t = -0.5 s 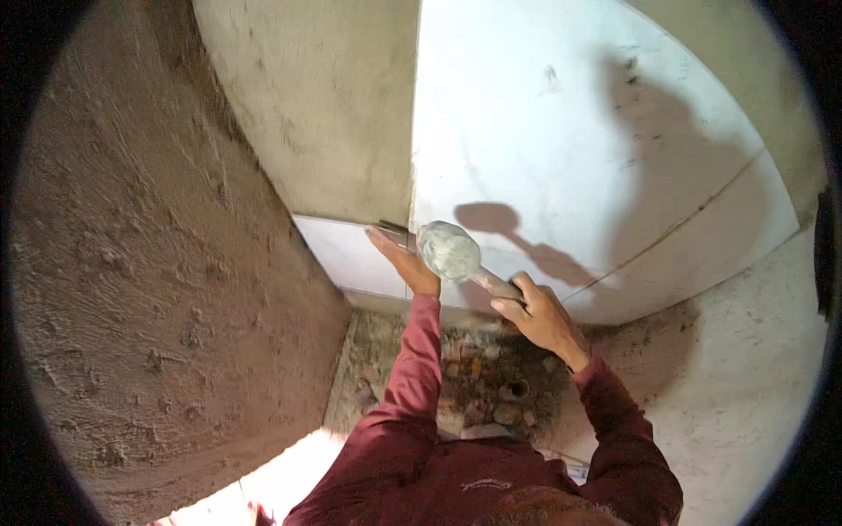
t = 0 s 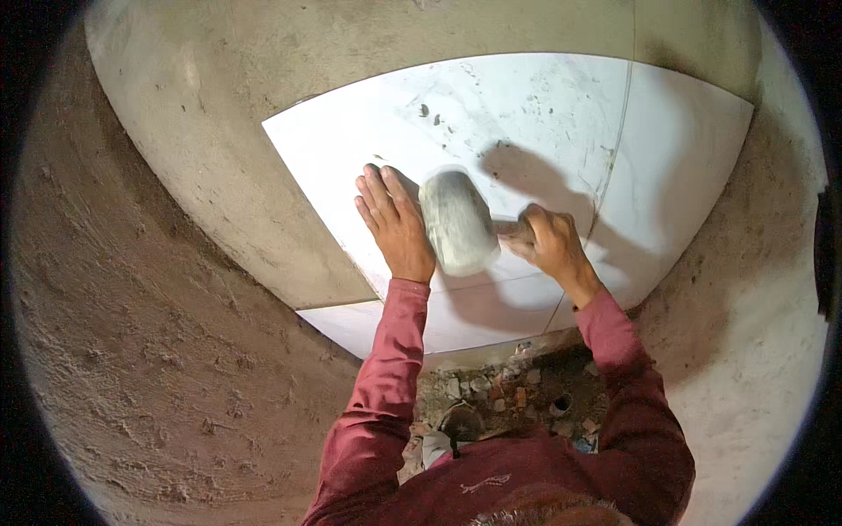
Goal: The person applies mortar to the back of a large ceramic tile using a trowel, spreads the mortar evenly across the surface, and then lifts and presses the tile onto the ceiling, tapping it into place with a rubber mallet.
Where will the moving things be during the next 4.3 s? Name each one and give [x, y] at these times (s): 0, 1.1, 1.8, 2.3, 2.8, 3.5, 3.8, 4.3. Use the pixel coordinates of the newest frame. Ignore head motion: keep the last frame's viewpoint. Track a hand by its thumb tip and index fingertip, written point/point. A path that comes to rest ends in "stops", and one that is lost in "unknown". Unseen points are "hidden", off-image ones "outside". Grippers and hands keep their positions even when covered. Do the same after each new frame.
rubber mallet with wooden handle: [467, 225] [638, 289] [565, 279] [518, 150] [471, 212] [499, 364] [447, 362] [453, 402]
left hand: [421, 204]/[387, 171] [620, 124]/[614, 81] [477, 192]/[419, 161] [468, 210]/[434, 173] [418, 253]/[392, 221] [422, 311]/[418, 288] [440, 311]/[415, 293] [436, 331]/[418, 307]
right hand: [502, 235]/[528, 223] [620, 342]/[630, 323] [577, 257]/[595, 240] [528, 204]/[542, 200] [474, 245]/[492, 226] [480, 401]/[486, 401] [480, 358]/[484, 345] [440, 309]/[457, 295]

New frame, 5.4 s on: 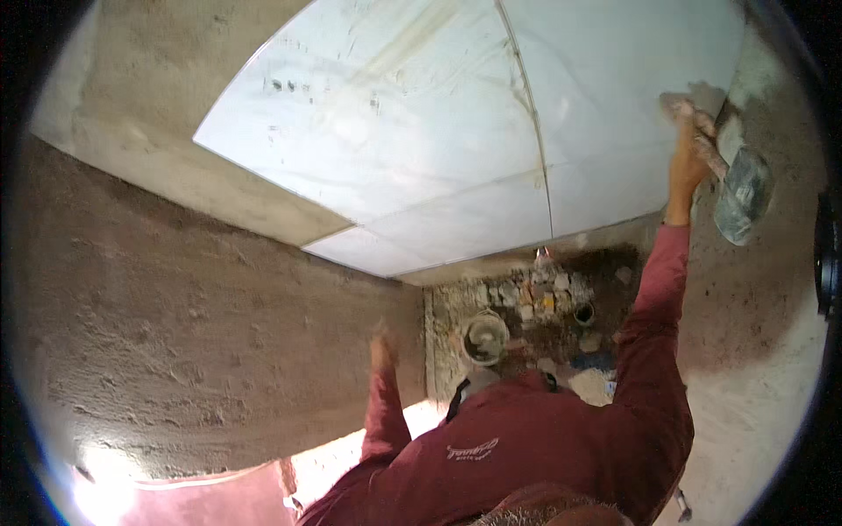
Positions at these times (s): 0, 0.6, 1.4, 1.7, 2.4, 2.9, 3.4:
rubber mallet with wooden handle: [739, 192] [431, 134] [345, 213] [358, 143] [440, 218] [435, 218] [405, 173]
left hand: [400, 326]/[381, 312] [397, 161]/[339, 148] [372, 158]/[324, 140] [353, 158]/[313, 138] [437, 209]/[405, 205] [431, 210]/[399, 199] [425, 206]/[393, 202]
right hand: [680, 114]/[677, 111] [480, 173]/[496, 161] [386, 191]/[390, 175] [390, 164]/[396, 147] [460, 244]/[466, 224] [441, 242]/[447, 215] [437, 206]/[438, 191]

